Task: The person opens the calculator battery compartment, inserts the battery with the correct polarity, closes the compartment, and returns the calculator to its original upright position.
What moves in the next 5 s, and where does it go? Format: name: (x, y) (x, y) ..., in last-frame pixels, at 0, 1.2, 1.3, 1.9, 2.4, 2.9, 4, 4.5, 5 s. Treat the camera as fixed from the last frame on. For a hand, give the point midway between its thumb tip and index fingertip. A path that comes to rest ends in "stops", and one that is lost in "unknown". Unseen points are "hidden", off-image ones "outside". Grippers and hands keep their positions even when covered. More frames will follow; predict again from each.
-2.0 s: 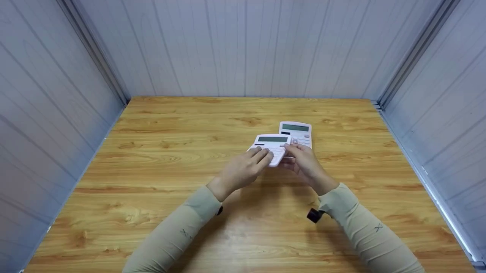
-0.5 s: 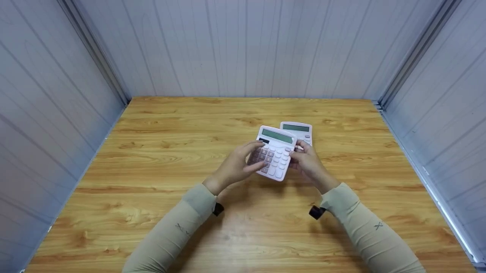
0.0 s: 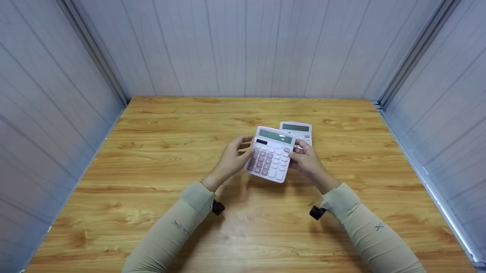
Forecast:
pink and white calculator: (271, 155) (259, 148) (257, 146) (245, 135) (235, 133) (228, 136) (224, 150) stops
left hand: (251, 142) (239, 140) (237, 139) (225, 129) (216, 127) (209, 131) (206, 147) (203, 140) (211, 128)
right hand: (285, 146) (276, 137) (274, 136) (262, 129) (251, 127) (243, 133) (238, 149) (242, 144) (256, 134)

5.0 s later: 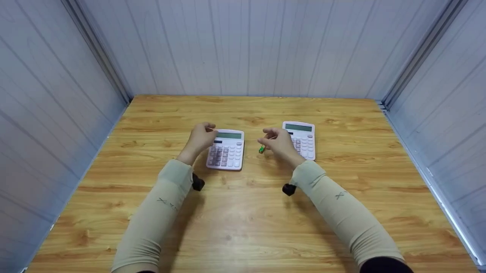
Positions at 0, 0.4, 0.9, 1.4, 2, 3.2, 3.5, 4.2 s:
left hand: (213, 128) (222, 128) (233, 129) (246, 131) (259, 133) (275, 138) (278, 140) (279, 139)
right hand: (258, 134) (267, 131) (281, 131) (294, 133) (307, 134) (315, 136) (312, 138) (312, 139)

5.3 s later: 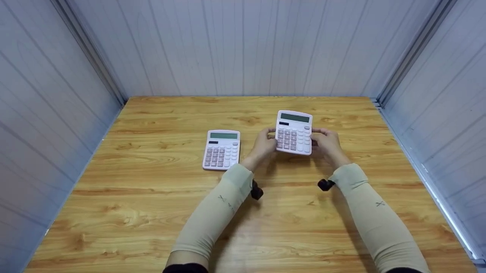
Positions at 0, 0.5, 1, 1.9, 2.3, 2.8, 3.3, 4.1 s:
pink and white calculator: (294, 133) (295, 133) (294, 135) (289, 152) (287, 162) (283, 171) (288, 163) (291, 159)
left hand: (274, 134) (275, 134) (273, 135) (269, 146) (268, 152) (265, 157) (266, 148) (270, 156)
right hand: (308, 131) (309, 132) (308, 136) (306, 134) (296, 143) (291, 154) (296, 147) (298, 148)

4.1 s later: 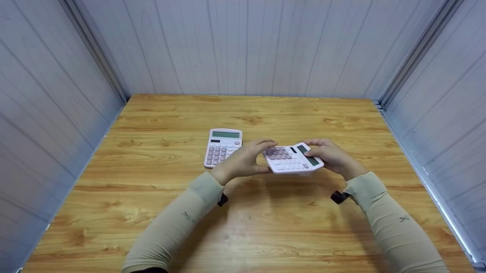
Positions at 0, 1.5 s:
right hand: (300, 148) (303, 137)

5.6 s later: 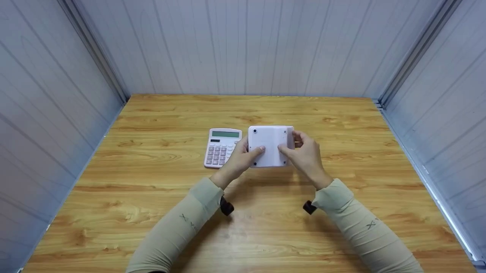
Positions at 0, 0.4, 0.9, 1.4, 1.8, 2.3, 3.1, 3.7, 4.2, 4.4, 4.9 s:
pink and white calculator: (271, 146) (269, 145) (269, 142) (270, 140) (268, 140) (263, 138) (254, 136) (251, 135) (244, 133) (240, 133) (230, 134)
small pink battery cover: (288, 142) (287, 142) (288, 140) (286, 143) (287, 139) (306, 132) (322, 143) (322, 151) (322, 151) (322, 151) (324, 154)
left hand: (261, 139) (259, 137) (260, 135) (260, 134) (258, 133) (253, 131) (244, 129) (240, 129) (233, 128) (230, 128) (218, 128)
right hand: (283, 138) (282, 135) (281, 136) (279, 140) (282, 136) (301, 129) (318, 141) (319, 152) (318, 150) (313, 145) (292, 143)

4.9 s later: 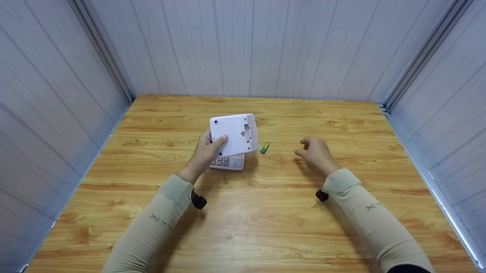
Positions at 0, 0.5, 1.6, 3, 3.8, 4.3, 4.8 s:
pink and white calculator: (234, 135) (226, 136) (224, 138) (227, 138) (240, 138) (249, 138) (257, 140)
green battery: (265, 148) (265, 148) hidden (268, 137) (274, 133) (275, 137) (272, 139)
left hand: (223, 130) (215, 130) (212, 132) (216, 132) (229, 132) (239, 132) (246, 133)
right hand: (295, 145) (276, 143) (260, 145) (264, 137) (270, 131) stops

